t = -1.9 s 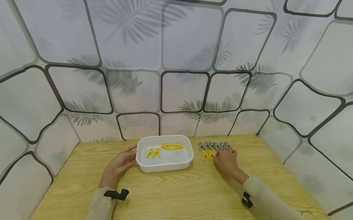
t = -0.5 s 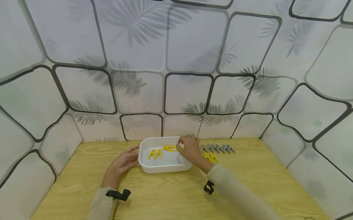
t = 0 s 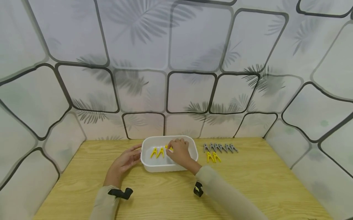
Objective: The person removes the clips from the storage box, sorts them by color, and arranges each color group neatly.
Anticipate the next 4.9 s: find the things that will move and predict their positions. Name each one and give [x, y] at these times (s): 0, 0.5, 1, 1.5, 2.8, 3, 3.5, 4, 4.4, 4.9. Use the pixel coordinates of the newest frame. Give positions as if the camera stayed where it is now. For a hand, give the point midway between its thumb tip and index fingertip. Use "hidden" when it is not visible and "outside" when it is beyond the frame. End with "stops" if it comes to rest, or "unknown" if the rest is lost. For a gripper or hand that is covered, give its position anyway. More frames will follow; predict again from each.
yellow clothespin: [161, 152] [161, 152] [162, 152] [161, 151] [163, 150] [164, 148] [175, 144] [199, 144] [218, 146] [226, 151]
right hand: [167, 150] [164, 154] [167, 155] [167, 155] [168, 149] [170, 147] [181, 144] [204, 145] [223, 148] [231, 154]

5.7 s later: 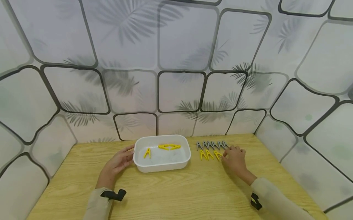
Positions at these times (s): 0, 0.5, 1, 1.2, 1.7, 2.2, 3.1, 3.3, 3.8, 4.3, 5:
right hand: [222, 157] [220, 159] [219, 159] [218, 160] [216, 155] [201, 145] [162, 146] [157, 148] [153, 154] [151, 156] [155, 156]

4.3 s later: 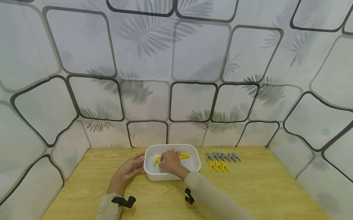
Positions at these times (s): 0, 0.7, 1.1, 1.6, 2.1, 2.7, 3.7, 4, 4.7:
yellow clothespin: [157, 161] [157, 162] [160, 162] [164, 159] [177, 153] [194, 149] [229, 153] [233, 157] [232, 164]
right hand: [161, 164] [165, 164] [167, 162] [171, 159] [182, 155] [200, 151] [234, 156] [239, 161] [238, 167]

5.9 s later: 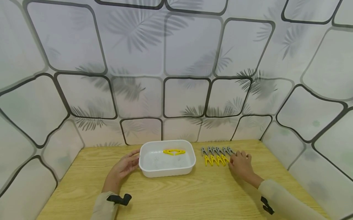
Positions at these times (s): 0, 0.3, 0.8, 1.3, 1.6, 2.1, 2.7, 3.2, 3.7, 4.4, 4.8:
right hand: [230, 163] [229, 161] [221, 153] [203, 142] [191, 140] [178, 143] [173, 148] [171, 151] [171, 153] [171, 156] [171, 152]

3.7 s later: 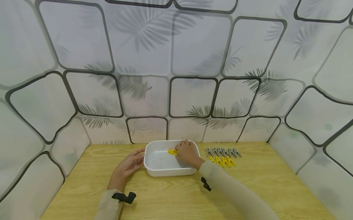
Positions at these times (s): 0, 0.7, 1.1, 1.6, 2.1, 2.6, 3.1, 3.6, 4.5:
yellow clothespin: [173, 152] [172, 155] [173, 149] [182, 140] [198, 138] [222, 140] [235, 147] [237, 155] [238, 158]
right hand: [176, 153] [176, 156] [176, 151] [185, 143] [201, 142] [224, 145] [238, 151] [238, 158] [238, 161]

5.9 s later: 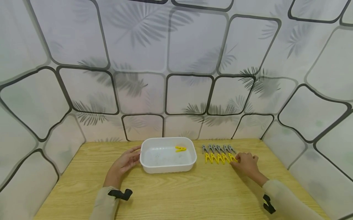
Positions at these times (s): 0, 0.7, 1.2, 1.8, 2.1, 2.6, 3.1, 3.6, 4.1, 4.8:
right hand: [232, 162] [232, 162] [231, 156] [214, 142] [203, 138] [186, 138] [179, 146] [177, 149] [176, 150] [178, 152]

